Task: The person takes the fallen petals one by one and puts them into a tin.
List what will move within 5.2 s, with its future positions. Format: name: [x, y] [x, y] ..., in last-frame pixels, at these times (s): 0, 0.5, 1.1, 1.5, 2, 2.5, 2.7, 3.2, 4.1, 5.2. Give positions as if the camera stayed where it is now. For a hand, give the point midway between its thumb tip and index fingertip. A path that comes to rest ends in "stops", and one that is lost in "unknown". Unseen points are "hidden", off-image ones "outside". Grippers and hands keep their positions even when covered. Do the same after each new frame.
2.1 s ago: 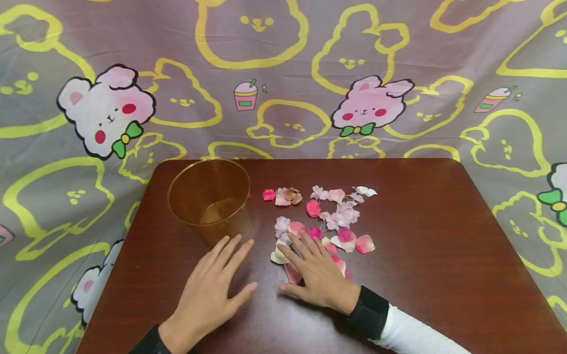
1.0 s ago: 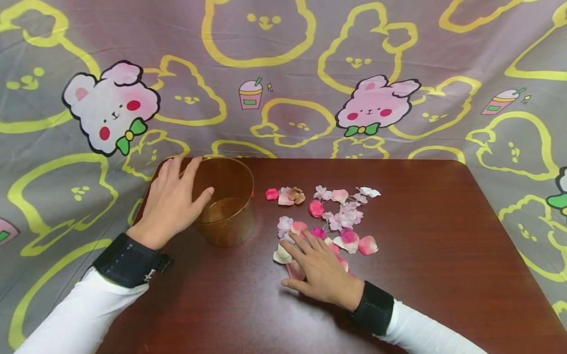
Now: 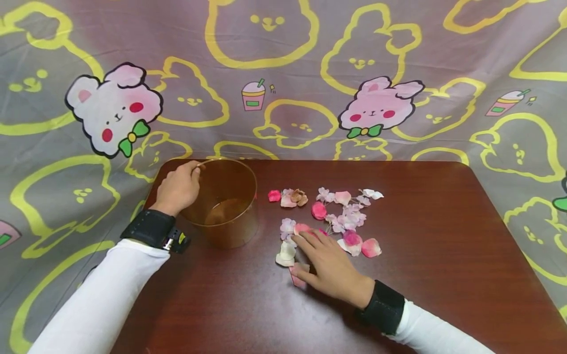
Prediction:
pink petal with cream edge: [371, 248] [371, 248] [371, 248] [371, 248] [370, 250] [367, 241] [363, 235] [349, 219] [320, 201] [265, 193]
right hand: [280, 250] [305, 238] [345, 233] [354, 240] [354, 245] [356, 237] [352, 231] [339, 215] [309, 198] [258, 188]

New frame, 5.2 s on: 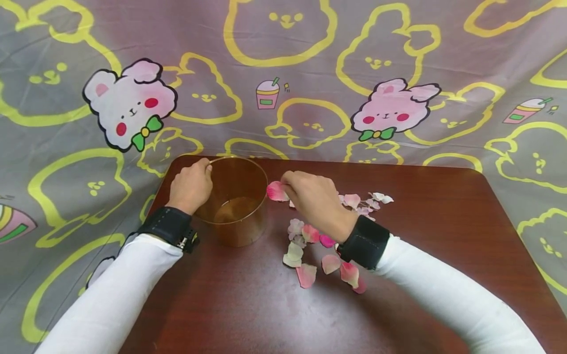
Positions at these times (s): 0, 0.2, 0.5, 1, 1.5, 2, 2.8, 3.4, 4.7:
pink petal with cream edge: [277, 192] [266, 190] [258, 192] [250, 197] [244, 213] [238, 230] stops
right hand: [270, 188] [260, 186] [253, 187] [243, 192] [236, 192] [239, 191] [273, 198] [300, 213] [314, 259]

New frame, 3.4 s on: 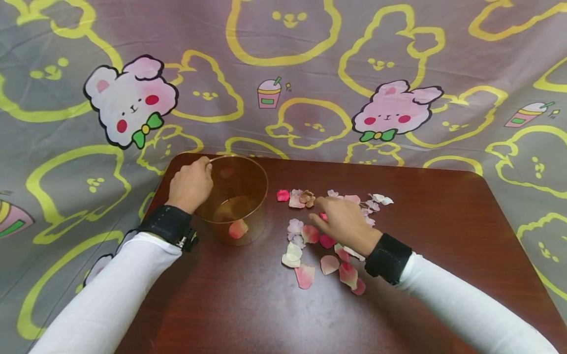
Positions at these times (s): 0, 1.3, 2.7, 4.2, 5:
pale pink petal: [330, 265] [330, 265] [327, 250] [287, 219] [264, 207]
right hand: [300, 213] [313, 259] [312, 251] [277, 220] [255, 207]

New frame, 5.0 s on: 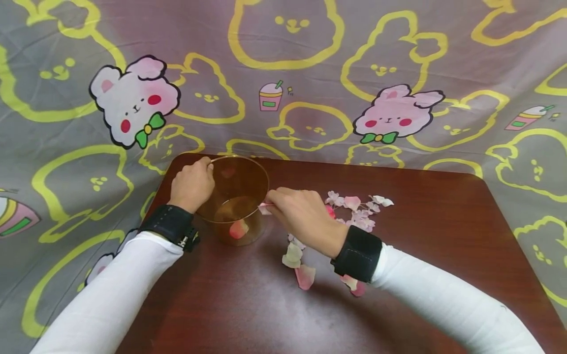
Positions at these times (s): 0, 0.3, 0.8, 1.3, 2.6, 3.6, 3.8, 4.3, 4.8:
pale pink petal: [265, 208] [257, 204] [247, 201] [242, 198] [246, 233] stops
right hand: [256, 208] [248, 204] [238, 200] [235, 198] [239, 195] [272, 194] [277, 194] [288, 201] [294, 215]

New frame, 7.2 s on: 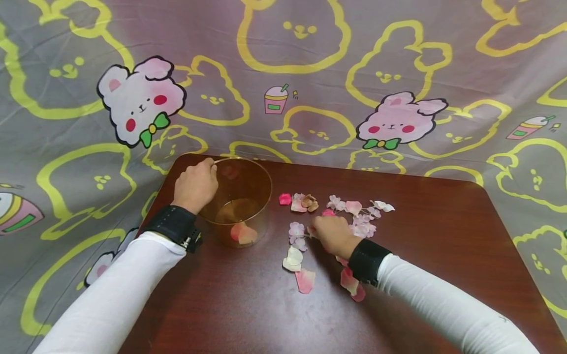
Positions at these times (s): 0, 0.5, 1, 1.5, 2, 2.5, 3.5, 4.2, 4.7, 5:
coral pink and cream petal: [311, 231] [311, 227] [307, 220] [301, 212] [291, 202] [281, 190] [257, 186] [246, 194] [245, 198] [249, 208]
right hand: [299, 231] [299, 226] [295, 220] [289, 214] [285, 203] [270, 193] [249, 189] [242, 195] [242, 198] [244, 200]

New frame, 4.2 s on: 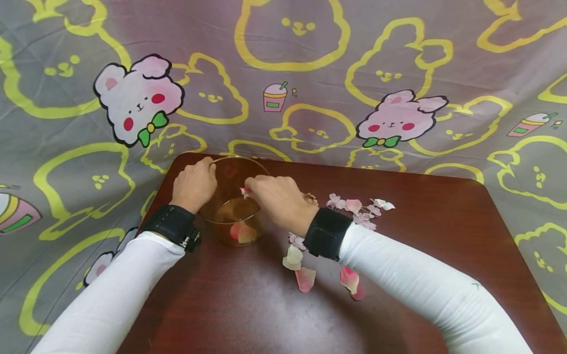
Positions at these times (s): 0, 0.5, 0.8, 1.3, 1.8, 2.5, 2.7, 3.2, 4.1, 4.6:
coral pink and cream petal: [245, 193] [245, 197] [248, 207] [256, 222] stops
right hand: [241, 194] [241, 198] [243, 200] [241, 188] [261, 197] [281, 217] [290, 222] [309, 245] [338, 280] [341, 288]

